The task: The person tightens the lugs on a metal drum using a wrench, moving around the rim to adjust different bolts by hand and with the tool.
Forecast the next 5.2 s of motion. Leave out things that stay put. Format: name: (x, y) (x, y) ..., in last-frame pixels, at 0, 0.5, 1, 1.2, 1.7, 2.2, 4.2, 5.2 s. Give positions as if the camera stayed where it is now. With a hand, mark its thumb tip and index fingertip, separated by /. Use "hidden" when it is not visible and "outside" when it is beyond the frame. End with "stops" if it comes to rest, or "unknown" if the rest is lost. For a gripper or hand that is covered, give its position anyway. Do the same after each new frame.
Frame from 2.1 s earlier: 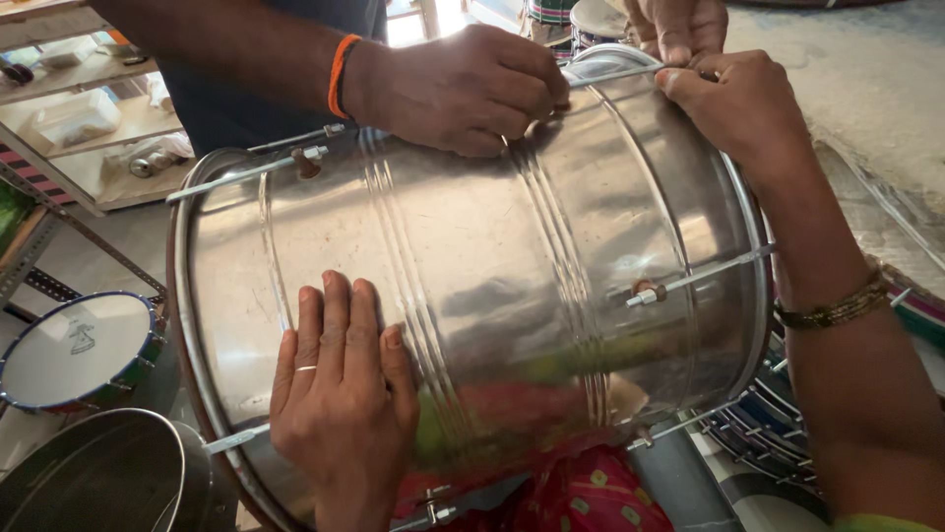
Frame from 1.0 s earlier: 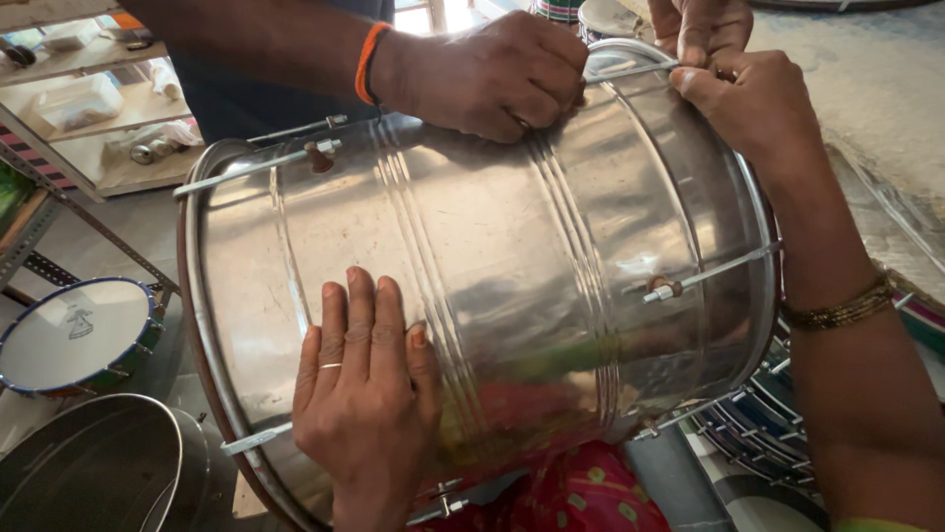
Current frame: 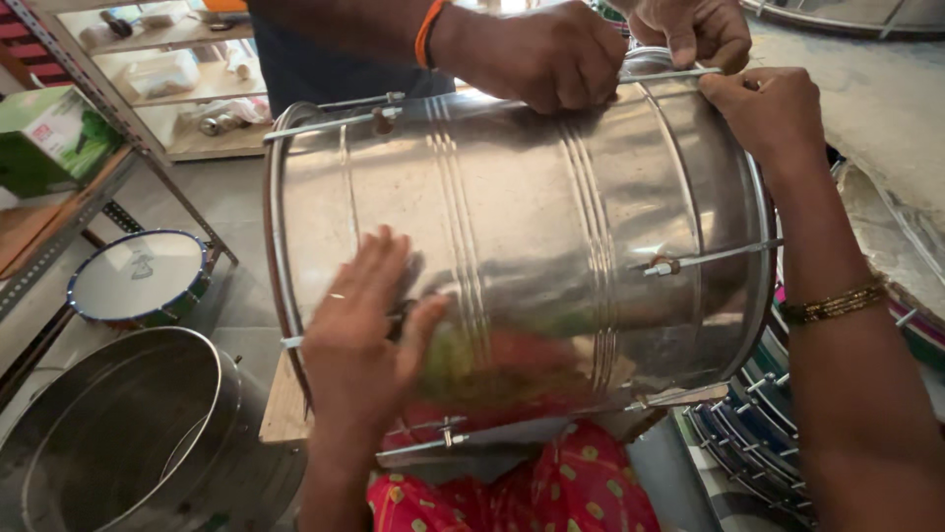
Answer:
large steel drum: (517, 251) (537, 256) (548, 257) (535, 259) (530, 264) (526, 255) (508, 266) (469, 260)
left hand: (442, 297)/(405, 241) (292, 235)/(255, 191) (316, 168)/(246, 127) (307, 167)/(258, 131) (298, 164)/(290, 192) (297, 170)/(288, 193) (338, 432)/(329, 400) (339, 426)/(327, 422)
right hand: (709, 83)/(728, 101) (718, 102)/(734, 117) (715, 106)/(740, 117) (722, 105)/(743, 131) (723, 102)/(747, 135) (723, 111)/(742, 131) (622, 408)/(638, 367) (445, 428)/(448, 396)

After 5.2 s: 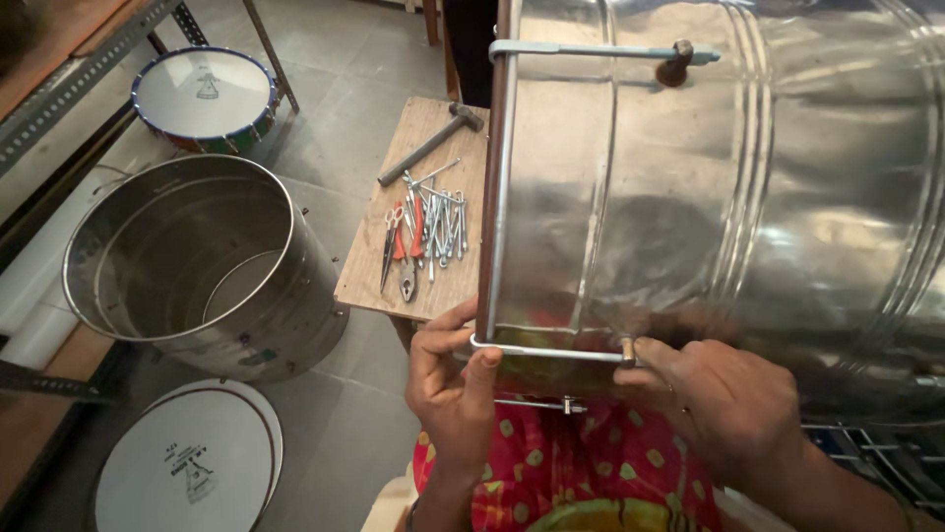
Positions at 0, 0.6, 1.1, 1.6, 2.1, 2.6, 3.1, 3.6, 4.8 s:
large steel drum: (753, 185) (829, 199) (829, 212) (868, 244) (868, 244) (817, 227) (789, 221) (792, 224) (816, 230)
open-ended steel wrench: hidden hidden (802, 409) (729, 476) (762, 450) (808, 418) (711, 342) (670, 434) (718, 333)
left hand: (491, 348)/(470, 339) (489, 354)/(467, 339) (491, 361)/(463, 341) (731, 493)/(710, 455) (643, 458)/(663, 455) (494, 345)/(462, 281) (490, 339)/(480, 276) (490, 335)/(482, 278) (493, 354)/(477, 336)
right hand: (627, 385)/(646, 350) (650, 392)/(659, 351) (849, 444)/(863, 423) (825, 466)/(757, 448) (846, 439)/(805, 407) (864, 400)/(873, 351) (707, 311)/(710, 282) (667, 516)/(674, 500) (723, 305)/(723, 276)

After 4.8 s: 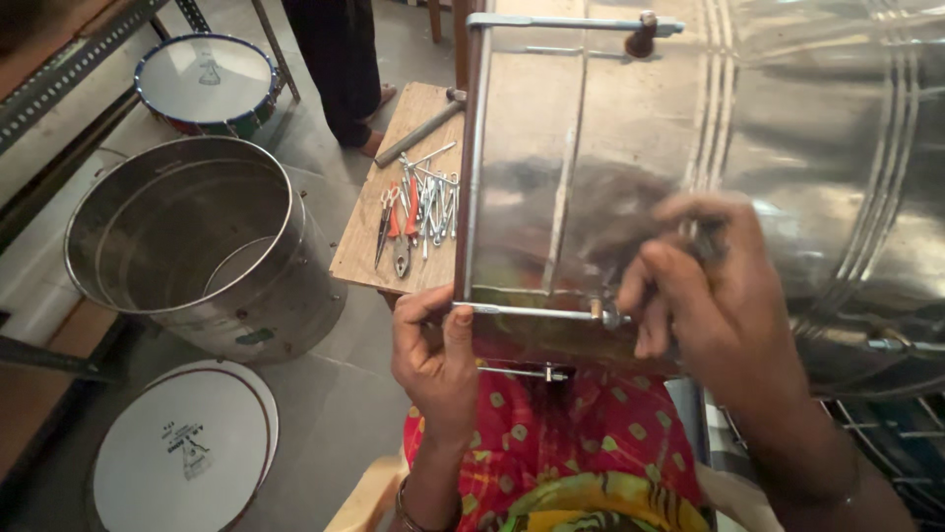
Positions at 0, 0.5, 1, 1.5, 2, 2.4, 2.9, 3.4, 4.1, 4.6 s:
large steel drum: (738, 174) (721, 176) (713, 172) (718, 172) (721, 172) (724, 173) (711, 155) (727, 170) (723, 167) (728, 181)
open-ended steel wrench: (661, 278) (638, 367) (662, 282) (635, 370) (652, 274) (641, 371) (667, 320) (678, 365) (650, 318) (649, 371)
left hand: (462, 307)/(448, 290) (464, 309)/(449, 296) (457, 307)/(449, 296) (459, 306)/(449, 296) (453, 303)/(449, 293) (454, 310)/(445, 299) (451, 304)/(449, 299) (447, 304)/(446, 302) stops
right hand: (665, 252)/(666, 226) (626, 418)/(655, 412) (672, 251)/(674, 233) (631, 420)/(648, 403) (653, 247)/(653, 225) (634, 408)/(664, 390) (664, 317)/(676, 296) (687, 389)/(713, 359) (637, 308)/(653, 277) (658, 419)/(675, 403)

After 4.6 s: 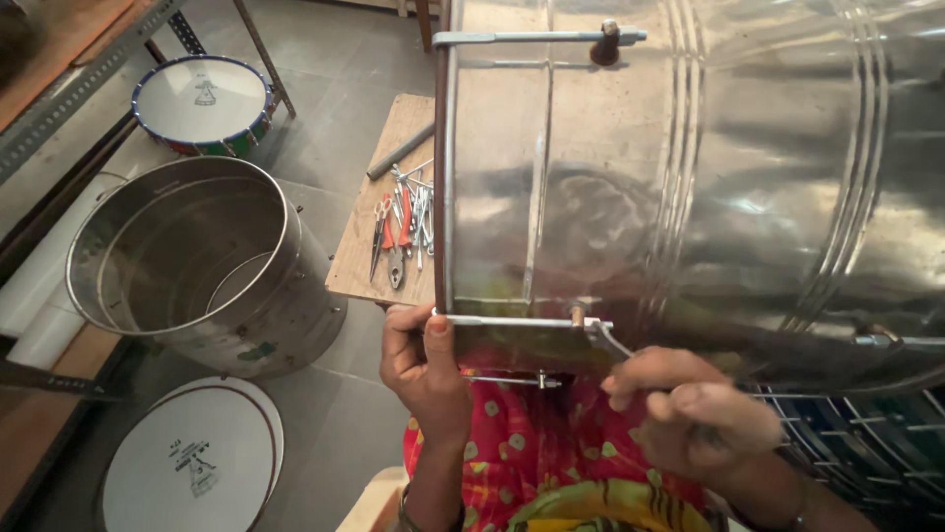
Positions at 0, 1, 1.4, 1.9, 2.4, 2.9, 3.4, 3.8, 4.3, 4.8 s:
large steel drum: (716, 177) (701, 173) (692, 171) (696, 178) (694, 177) (704, 173) (707, 182) (697, 164) (701, 177) (705, 170)
open-ended steel wrench: (647, 372) (662, 366) (635, 364) (657, 304) (611, 377) (653, 312) (679, 388) (626, 381) (644, 314) (623, 381)
right hand: (659, 421)/(674, 403) (678, 393)/(700, 364) (635, 394)/(670, 378) (674, 292)/(681, 262) (610, 422)/(632, 418) (650, 303)/(662, 269) (686, 420)/(729, 392) (636, 428)/(611, 395) (653, 311)/(658, 275) (608, 420)/(634, 426)

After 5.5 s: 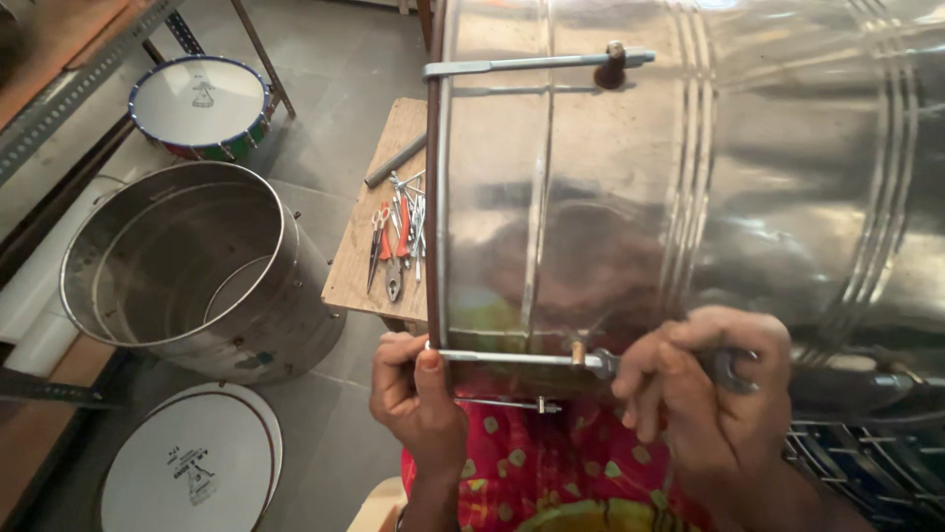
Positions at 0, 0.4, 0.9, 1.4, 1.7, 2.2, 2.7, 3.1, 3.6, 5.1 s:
large steel drum: (716, 199) (737, 214) (715, 194) (744, 189) (735, 195) (669, 178) (643, 201) (615, 205) (639, 185) (663, 191)
open-ended steel wrench: (672, 366) (663, 443) (632, 416) (648, 402) (884, 456) outside outside outside outside outside
left hand: (430, 347)/(433, 346) (428, 355)/(430, 356) (430, 346)/(434, 343) (455, 359)/(428, 334) (441, 349)/(434, 327) (408, 325)/(408, 311) (409, 352)/(390, 324) (396, 341)/(386, 320) (396, 333)/(403, 316) (426, 320)/(427, 305)
right hand: (677, 353)/(694, 326) (653, 473)/(686, 477) (629, 462)/(661, 453) (649, 424)/(657, 408) (942, 505)/(933, 453) outside (944, 496)/outside outside outside outside

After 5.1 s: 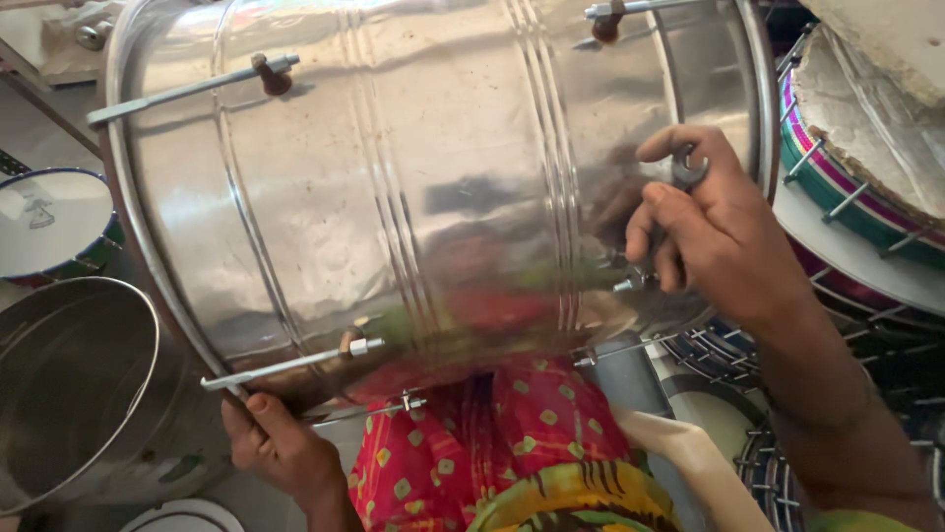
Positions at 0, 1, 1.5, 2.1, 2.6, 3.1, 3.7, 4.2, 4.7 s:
large steel drum: (450, 195) (444, 192) (444, 186) (427, 195) (435, 181) (438, 187) (444, 172) (450, 181) (443, 193)
open-ended steel wrench: (660, 214) (663, 322) (686, 222) (658, 315) (696, 205) (675, 188) (679, 271) (688, 177) (669, 191)
left hand: (254, 394)/(259, 376) (232, 396)/(242, 371) (224, 379)/(236, 357) (235, 386)/(278, 375) (231, 371)/(232, 349) (220, 383)/(226, 358) (232, 366)/(242, 348) (229, 378)/(237, 354) (221, 394)/(223, 373)
right hand: (654, 187)/(645, 155) (667, 352)/(662, 329) (684, 195)/(692, 158) (655, 342)/(658, 324) (702, 183)/(719, 122) (673, 166)/(680, 120) (688, 295)/(707, 280) (692, 145)/(703, 105) (653, 169)/(645, 133)

